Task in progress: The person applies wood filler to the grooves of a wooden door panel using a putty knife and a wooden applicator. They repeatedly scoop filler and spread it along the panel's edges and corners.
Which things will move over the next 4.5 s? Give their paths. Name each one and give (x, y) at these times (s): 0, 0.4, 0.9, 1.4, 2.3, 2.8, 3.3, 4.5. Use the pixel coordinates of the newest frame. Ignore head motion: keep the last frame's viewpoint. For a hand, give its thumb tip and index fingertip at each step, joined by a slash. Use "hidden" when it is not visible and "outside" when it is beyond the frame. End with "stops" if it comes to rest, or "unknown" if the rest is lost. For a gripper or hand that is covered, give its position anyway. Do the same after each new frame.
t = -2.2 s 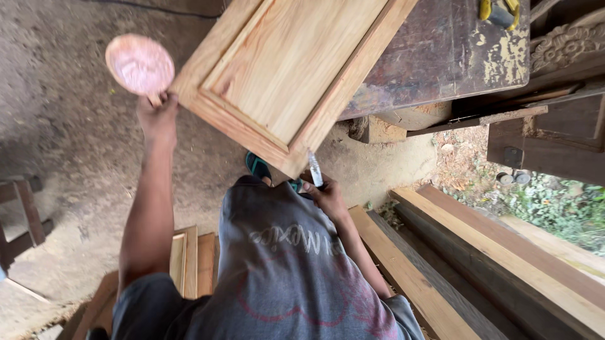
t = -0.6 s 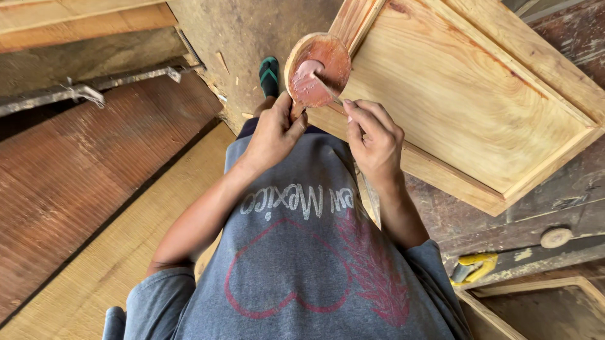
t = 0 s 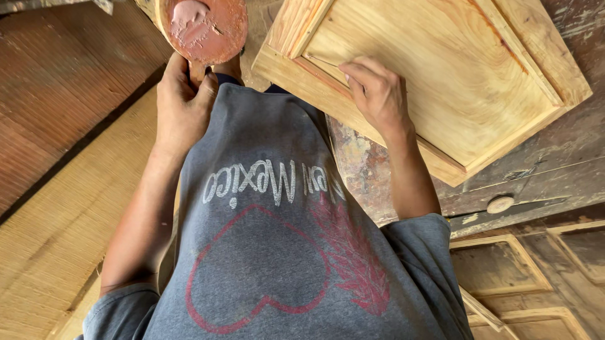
round wooden paddle with pink filler: (203, 28) (202, 37) (205, 34) (244, 29) outside outside (238, 12) (253, 7)
putty knife with dark handle: (338, 68) (335, 63) (347, 58) (353, 59) (369, 64) (356, 45) (348, 64) (343, 34)
left hand: (213, 75)/(207, 57) (212, 79)/(206, 65) (215, 78)/(208, 63) (261, 64)/(245, 33) (250, 15)/outside (235, 17)/outside (250, 41)/(238, 23) (259, 28)/(246, 4)
right hand: (349, 74)/(343, 65) (346, 71)/(339, 63) (351, 65)/(340, 61) (357, 68)/(347, 64) (376, 78)/(370, 64) (364, 55)/(356, 46) (363, 69)/(348, 58) (348, 44)/(334, 31)

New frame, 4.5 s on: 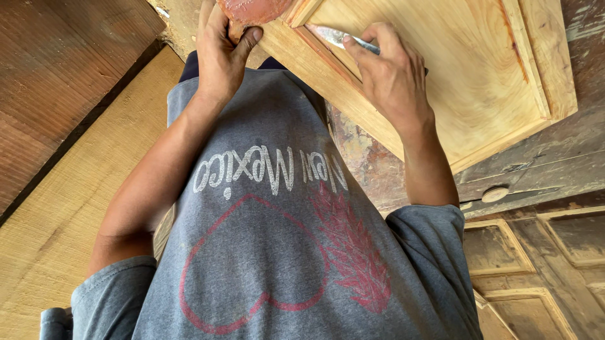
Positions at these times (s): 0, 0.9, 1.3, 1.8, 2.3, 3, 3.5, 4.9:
round wooden paddle with pink filler: (255, 8) (251, 12) (257, 11) (253, 13) (259, 14) (258, 14) (258, 16) outside
putty knife with dark handle: (352, 42) (365, 66) (353, 45) (358, 52) (352, 24) (352, 16) (352, 20) (327, 36)
left hand: (262, 30)/(247, 6) (261, 30)/(246, 8) (259, 29)/(245, 7) (259, 30)/(243, 9) (259, 30)/(244, 10) (259, 30)/(245, 10) (259, 31)/(245, 12) (280, 39)/(266, 6)
right hand: (357, 52)/(343, 39) (377, 77)/(361, 65) (357, 54)/(345, 43) (361, 61)/(352, 55) (378, 33)/(361, 24) (377, 13)/(357, 10) (381, 22)/(364, 16) (339, 53)/(342, 28)

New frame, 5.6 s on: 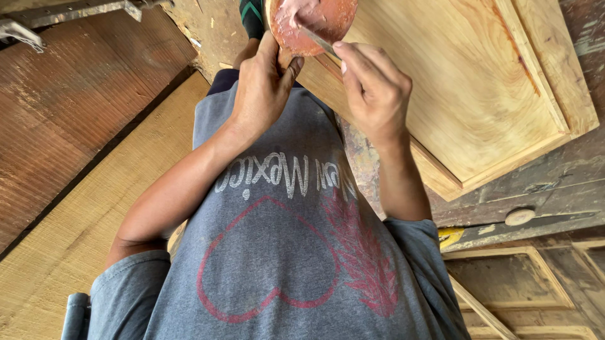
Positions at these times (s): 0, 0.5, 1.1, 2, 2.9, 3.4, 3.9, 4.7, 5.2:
light wooden door panel: (454, 71) (454, 71) (454, 71) (454, 71) (469, 80) (435, 97) (438, 121) stops
round wooden paddle with pink filler: (312, 21) (271, 26) (270, 32) (265, 29) outside hidden hidden outside outside
putty knife with dark handle: (331, 49) (375, 76) (380, 70) (375, 69) (510, 174) (387, 234) (417, 218) (425, 50) (400, 99)
left hand: (299, 57)/(286, 39) (277, 46)/(266, 26) (275, 44)/(263, 28) (272, 42)/(262, 24) outside unknown
right hand: (350, 60)/(344, 44) (383, 83)/(376, 75) (387, 77)/(372, 71) (381, 78)/(369, 66) (501, 166)/(489, 176) (399, 222)/(376, 219) (409, 217)/(408, 213) (428, 55)/(423, 42) (398, 105)/(397, 97)

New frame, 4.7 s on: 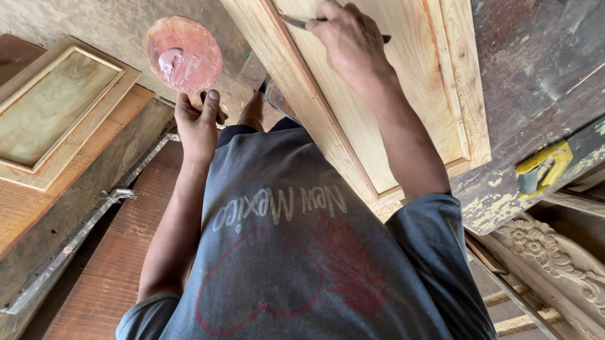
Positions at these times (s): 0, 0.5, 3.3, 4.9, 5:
round wooden paddle with pink filler: (183, 55) (209, 38) (237, 51) stops
putty knife with dark handle: (320, 27) (333, 80) hidden hidden (320, 30)
left hand: (214, 92)/(207, 89) (243, 78)/(228, 61) (261, 85)/(251, 68) stops
right hand: (325, 29)/(314, 23) (333, 87)/(330, 80) unknown

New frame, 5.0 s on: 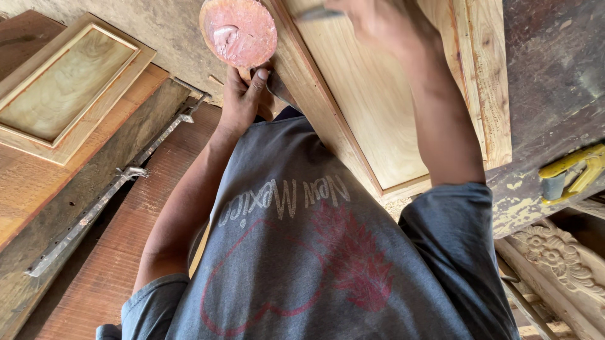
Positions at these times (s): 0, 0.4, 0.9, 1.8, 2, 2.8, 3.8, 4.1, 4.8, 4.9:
round wooden paddle with pink filler: (238, 32) (245, 30) (214, 56) (193, 107) (196, 112) (204, 118) (223, 74) (185, 32) (307, 61) (310, 60)
putty knife with dark handle: (326, 12) (327, 8) (381, 124) (239, 182) (230, 180) (237, 186) (322, 144) (384, 112) (338, 98) (337, 95)
left hand: (263, 72)/(254, 54) (267, 71)/(255, 48) (230, 95)/(230, 95) (197, 136)/(194, 143) (198, 140)/(197, 146) (203, 148)/(205, 149) (224, 112)/(224, 113) (204, 77)/(207, 91) (306, 110)/(301, 101) (308, 110)/(303, 101)
right hand: (357, 7)/(335, 11) (349, 9)/(328, 2) (379, 135)/(382, 126) (240, 194)/(248, 179) (233, 194)/(240, 180) (243, 200)/(244, 188) (321, 155)/(326, 143) (384, 124)/(392, 115) (348, 121)/(345, 102) (348, 118)/(345, 101)

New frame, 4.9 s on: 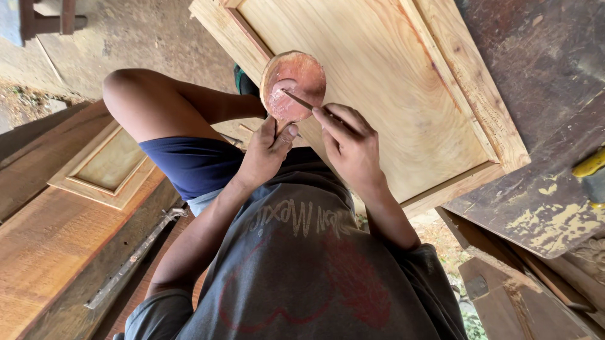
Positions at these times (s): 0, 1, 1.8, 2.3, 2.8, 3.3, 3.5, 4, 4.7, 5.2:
round wooden paddle with pink filler: (293, 86) (225, 70) (229, 81) (233, 72) (236, 64) (240, 54) (234, 46) (236, 55) (214, 41) (237, 40)
putty knife with dark handle: (313, 108) (318, 86) (331, 107) (312, 76) (337, 117) (315, 85) (315, 95) (317, 83) (334, 60) (338, 66)
left hand: (296, 127)/(294, 121) (259, 78)/(249, 79) (245, 68)/(235, 89) (263, 67)/(260, 80) (263, 62)/(260, 71) (258, 47)/(243, 67) (258, 45)/(249, 56) (258, 46)/(241, 63) (248, 51)/(244, 56) (265, 59)/(257, 48)
right hand: (328, 128)/(319, 111) (325, 96)/(317, 84) (332, 110)/(330, 110) (329, 81)/(311, 76) (342, 127)/(338, 125) (325, 96)/(316, 93) (325, 100)/(315, 98) (326, 86)/(316, 84) (348, 67)/(334, 55) (358, 58)/(337, 60)

